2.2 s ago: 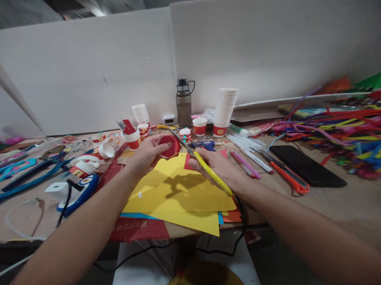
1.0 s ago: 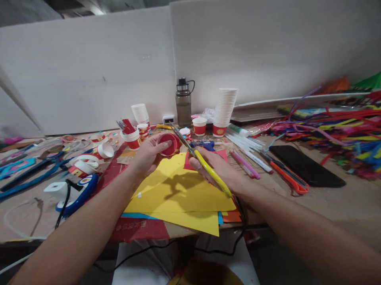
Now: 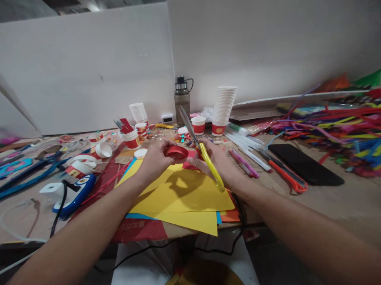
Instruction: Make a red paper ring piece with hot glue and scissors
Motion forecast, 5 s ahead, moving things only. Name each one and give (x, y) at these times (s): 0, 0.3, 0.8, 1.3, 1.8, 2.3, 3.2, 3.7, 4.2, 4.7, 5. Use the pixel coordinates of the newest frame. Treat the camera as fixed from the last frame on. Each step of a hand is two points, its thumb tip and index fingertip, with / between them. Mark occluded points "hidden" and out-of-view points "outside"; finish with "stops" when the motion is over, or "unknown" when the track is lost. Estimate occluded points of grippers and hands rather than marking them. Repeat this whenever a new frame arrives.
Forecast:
red paper ring piece: (177, 153) (178, 151) (167, 145) (167, 148) stops
yellow and red handled scissors: (201, 148) (199, 148) (193, 153) (192, 155) stops
left hand: (178, 158)/(178, 148) (182, 155)/(182, 150) (173, 144)/(172, 140) (174, 147)/(173, 143) (173, 148)/(173, 144) (173, 151)/(174, 145) (173, 144)/(174, 145) (173, 145)/(172, 146) stops
right hand: (186, 160)/(190, 144) (186, 158)/(187, 149) (186, 163)/(189, 162) (185, 165)/(185, 161) (184, 164)/(183, 160) (184, 164)/(182, 160) (184, 164)/(179, 153) (184, 165)/(180, 158) (184, 164)/(182, 160) (184, 164)/(180, 160) (184, 164)/(185, 166)

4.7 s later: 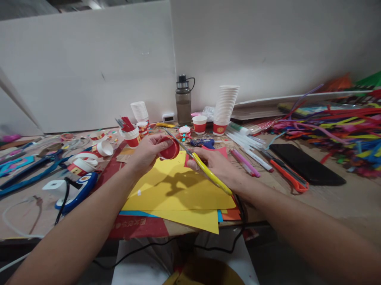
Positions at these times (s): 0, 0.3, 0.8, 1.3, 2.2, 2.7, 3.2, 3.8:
left hand: (174, 142)/(175, 142) (174, 142)/(172, 143) (172, 139)/(171, 140) (172, 139)/(170, 140) (170, 140)/(168, 139) (171, 143)/(170, 140) (170, 138)/(168, 136) (178, 147)/(177, 144)
right hand: (186, 162)/(182, 158) (186, 163)/(187, 164) (186, 163)/(190, 166) (185, 164)/(186, 165) (188, 166)/(186, 151) (187, 167)/(183, 148) (186, 167)/(186, 146) (186, 167)/(186, 147)

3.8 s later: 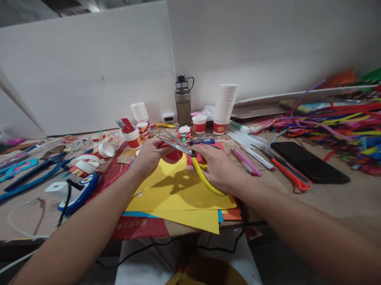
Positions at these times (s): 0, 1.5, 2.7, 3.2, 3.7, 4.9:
red paper ring piece: (171, 153) (172, 155) (172, 155) (171, 154) (172, 150) (159, 136)
yellow and red handled scissors: (194, 154) (193, 155) (194, 155) (195, 155) (200, 149) (189, 181)
left hand: (178, 147)/(176, 145) (178, 146)/(175, 146) (177, 147)/(174, 147) (176, 149)/(176, 147) (180, 153)/(179, 148) (158, 135)/(159, 131)
right hand: (186, 168)/(186, 147) (186, 168)/(188, 147) (187, 170)/(188, 148) (188, 168)/(190, 152) (192, 157)/(195, 151) (197, 189)/(187, 175)

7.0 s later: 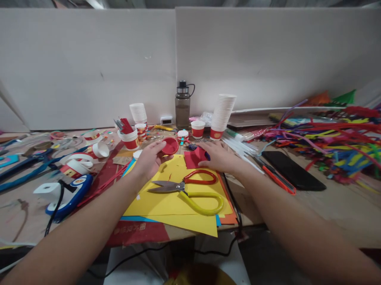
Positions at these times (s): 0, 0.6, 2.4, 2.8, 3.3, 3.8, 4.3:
red paper ring piece: (170, 146) (154, 138) (162, 144) (172, 145) (179, 150) (181, 146) (174, 141)
red paper sheet with round cutout: (198, 158) (197, 144) (233, 140) stops
left hand: (166, 142)/(166, 142) (154, 137)/(152, 134) (169, 144)/(166, 138) (179, 155)/(176, 137) (175, 145)/(185, 145) (173, 146)/(181, 136) (168, 139)/(173, 138)
right hand: (199, 164)/(195, 144) (204, 143)/(203, 144) (242, 132)/(248, 128) (186, 146)/(187, 130) (184, 156)/(180, 144) (187, 155)/(182, 140) (188, 153)/(185, 146)

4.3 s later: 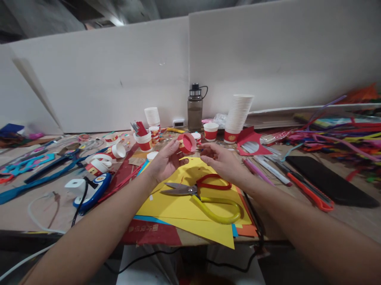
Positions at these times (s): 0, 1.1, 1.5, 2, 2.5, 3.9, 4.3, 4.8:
red paper ring piece: (186, 143) (179, 151) (157, 130) (147, 125) (158, 130) (176, 136) stops
yellow and red handled scissors: (198, 192) (198, 192) (197, 192) (195, 187) (210, 147) (206, 152) stops
left hand: (181, 141)/(186, 140) (181, 151)/(183, 145) (146, 122)/(157, 129) (139, 122)/(149, 121) (151, 130)/(157, 127) (176, 143)/(174, 127) (172, 139)/(173, 128) (172, 141)/(175, 130)
right hand: (201, 156)/(197, 149) (196, 177)/(192, 175) (216, 204)/(200, 184) (213, 196)/(190, 174) (206, 161)/(202, 143) (206, 160)/(201, 150) stops

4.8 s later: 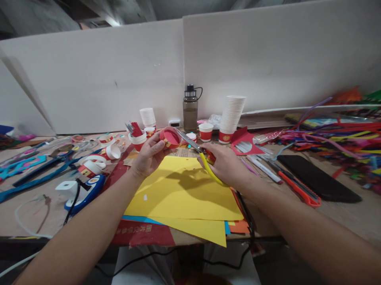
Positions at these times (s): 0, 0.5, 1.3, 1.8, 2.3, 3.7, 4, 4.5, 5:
left hand: (166, 141)/(170, 130) (163, 140)/(168, 131) (164, 139)/(173, 133) (159, 135)/(171, 133) (160, 136)/(173, 136) (161, 136)/(171, 132) (161, 138)/(171, 132) (162, 147)/(169, 130) (162, 137)/(166, 133)
right hand: (200, 159)/(198, 149) (202, 160)/(198, 150) (204, 160)/(200, 147) (204, 161)/(200, 148) (203, 160)/(200, 147) (205, 161)/(202, 149) (205, 161)/(202, 149) (209, 157)/(203, 143) (210, 159)/(202, 145)

